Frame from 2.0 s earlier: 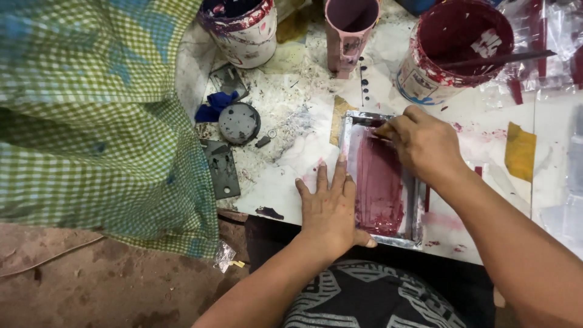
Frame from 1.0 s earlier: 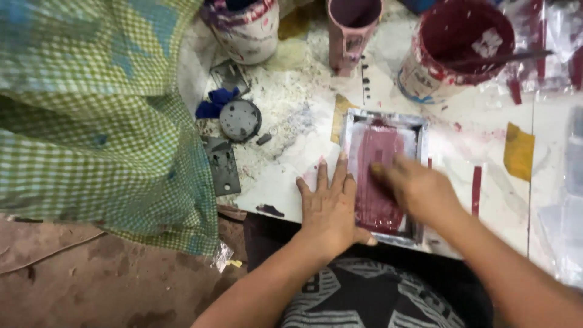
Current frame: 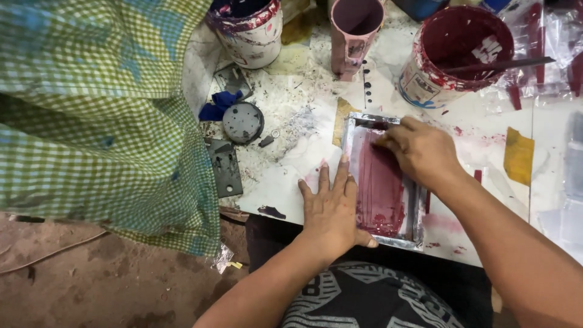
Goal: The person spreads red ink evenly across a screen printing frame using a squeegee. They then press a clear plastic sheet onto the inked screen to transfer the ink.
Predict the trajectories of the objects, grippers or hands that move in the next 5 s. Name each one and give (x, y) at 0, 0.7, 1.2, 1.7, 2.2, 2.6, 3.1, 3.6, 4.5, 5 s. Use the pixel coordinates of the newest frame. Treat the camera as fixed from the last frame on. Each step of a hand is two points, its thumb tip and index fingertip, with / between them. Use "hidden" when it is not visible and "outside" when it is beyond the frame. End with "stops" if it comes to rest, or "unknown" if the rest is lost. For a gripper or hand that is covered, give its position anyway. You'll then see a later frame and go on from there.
yellow squeegee: (383, 141) (380, 219) (391, 140) (387, 140) (377, 183) (378, 222) (381, 226) (383, 233) (383, 233) (365, 234)
metal screen printing frame: (382, 181) (382, 179) (383, 182) (381, 182) (380, 178) (381, 180) (381, 180) (383, 180) (382, 180) (369, 175)
clear plastic sheet with red stripes: (429, 200) (429, 200) (429, 200) (429, 200) (429, 200) (429, 200) (429, 200) (429, 200) (472, 175) (465, 177)
left hand: (374, 247)/(349, 182) (376, 247)/(350, 178) (375, 249)/(350, 183) (374, 246)/(349, 182) (373, 248)/(348, 182) (375, 247)/(350, 180) (371, 252)/(349, 177) (363, 198)/(347, 178) (346, 176)/(334, 188) (335, 169)/(326, 179)
right hand: (382, 144)/(384, 140) (397, 227)/(379, 213) (396, 142)/(399, 136) (388, 138)/(390, 133) (380, 184)/(381, 180) (396, 232)/(384, 222) (385, 240)/(384, 233) (482, 230)/(487, 211) (515, 221)/(516, 216) (514, 224)/(516, 217)

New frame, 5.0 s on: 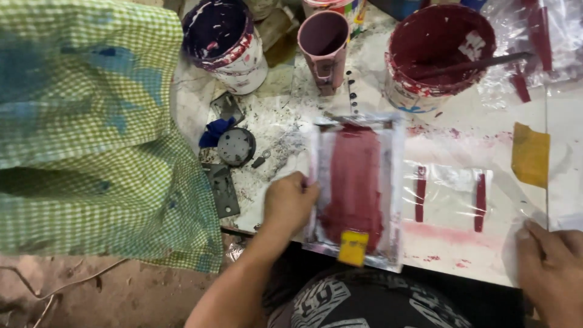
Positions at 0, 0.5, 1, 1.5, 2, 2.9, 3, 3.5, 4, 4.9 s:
yellow squeegee: (353, 248) (262, 199) (256, 193) stops
metal screen printing frame: (354, 188) (262, 150) stops
clear plastic sheet with red stripes: (421, 194) (421, 192) (424, 189) (426, 190) (427, 186) (540, 141) outside outside outside outside
left hand: (318, 185)/(312, 195) (222, 149)/(220, 157) (227, 147)/(222, 153) (347, 189)/(331, 184) (345, 189)/(339, 191) (446, 158)/(438, 165) (488, 134)/(474, 142) (533, 48)/(522, 60) (526, 72)/(512, 78) (387, 222)/(386, 208)
right hand: (526, 231)/(528, 222) (526, 234)/(535, 220) (531, 228)/(551, 209) (554, 236)/(566, 224) (545, 212)/(542, 213) outside outside outside outside outside

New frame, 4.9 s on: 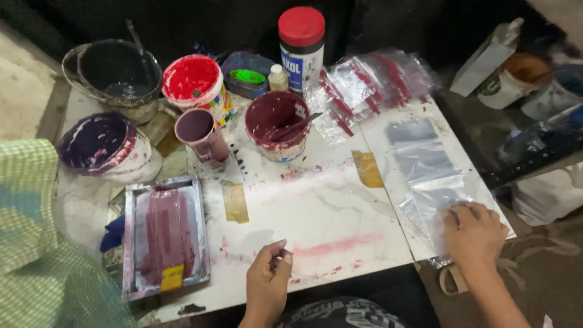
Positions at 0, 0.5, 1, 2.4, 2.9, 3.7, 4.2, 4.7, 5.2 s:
plain clear plastic sheet: (433, 187) (428, 188) (429, 189) (438, 182) (437, 182) (436, 178) (437, 166) (435, 172) (435, 176)
left hand: (288, 255)/(287, 244) (311, 249)/(312, 237) (323, 241)/(323, 232) (431, 195)/(413, 189) (445, 180)/(412, 179) (408, 151)/(407, 145) (413, 133)/(412, 124) (411, 150)/(407, 144) (405, 165)/(403, 161)
right hand: (447, 213)/(454, 209) (463, 211)/(466, 209) (467, 212)/(476, 201) (467, 196)/(467, 187) (463, 185)/(462, 180) (419, 201)/(422, 184) (409, 189)/(412, 170) (434, 178)/(436, 159) (439, 178)/(441, 172)

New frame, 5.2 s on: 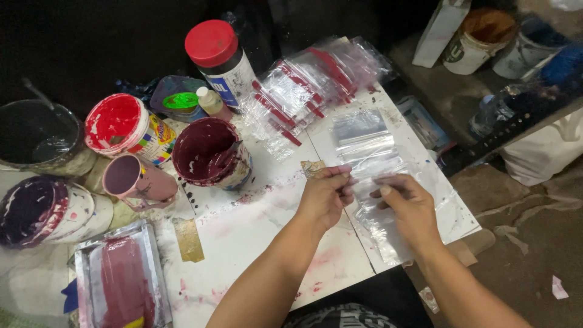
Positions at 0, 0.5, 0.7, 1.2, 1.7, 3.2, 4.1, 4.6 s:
plain clear plastic sheet: (380, 182) (387, 188) (389, 185) (381, 171) (374, 178) (259, 243) (256, 236) (261, 244)
left hand: (348, 175)/(348, 170) (363, 176)/(364, 171) (365, 164)/(367, 158) (338, 132)/(336, 124) (321, 141)/(315, 134) (194, 284)/(196, 265) (191, 283)/(193, 256) (196, 283)/(197, 258)
right hand: (381, 186)/(383, 179) (416, 179)/(415, 186) (411, 192)/(415, 199) (425, 214)/(428, 215) (445, 221)/(449, 220) (325, 211)/(321, 206) (326, 220)/(321, 208) (329, 225)/(324, 215)

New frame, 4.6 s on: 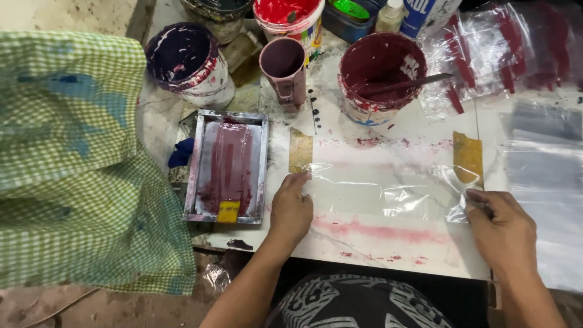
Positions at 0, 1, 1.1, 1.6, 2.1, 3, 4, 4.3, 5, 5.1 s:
left hand: (303, 197)/(309, 174) (358, 221)/(344, 189) (360, 223)/(342, 191) (345, 226)/(333, 191) (354, 224)/(337, 185) (332, 208)/(313, 181) (349, 222)/(328, 186) (344, 219)/(323, 185) (348, 213)/(328, 180) (346, 213)/(327, 179)
right hand: (474, 208)/(468, 195) (447, 217)/(452, 194) (440, 221)/(445, 200) (438, 228)/(443, 206) (426, 223)/(435, 197) (433, 226)/(441, 201) (429, 231)/(441, 208) (429, 232)/(442, 209) (426, 204)/(440, 182) (431, 207)/(446, 183)

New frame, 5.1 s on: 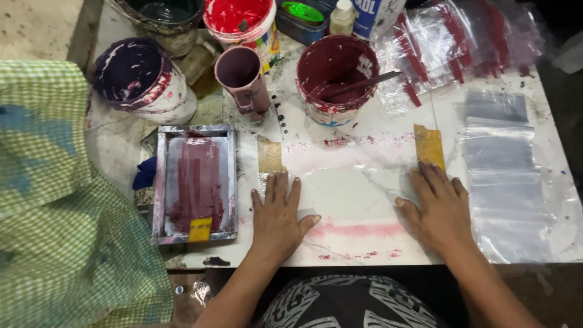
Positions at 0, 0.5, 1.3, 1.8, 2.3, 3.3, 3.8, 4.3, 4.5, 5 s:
left hand: (318, 215)/(297, 183) (323, 230)/(305, 193) (320, 229)/(302, 192) (319, 233)/(301, 196) (318, 229)/(299, 193) (316, 230)/(295, 193) (321, 225)/(300, 186) (324, 223)/(303, 188) stops
right hand: (399, 198)/(411, 174) (402, 228)/(413, 198) (405, 230)/(416, 202) (406, 233)/(417, 207) (401, 229)/(411, 201) (407, 225)/(417, 198) (399, 214)/(410, 183) (426, 184)/(424, 161) (424, 167)/(418, 157) (427, 167)/(422, 167)

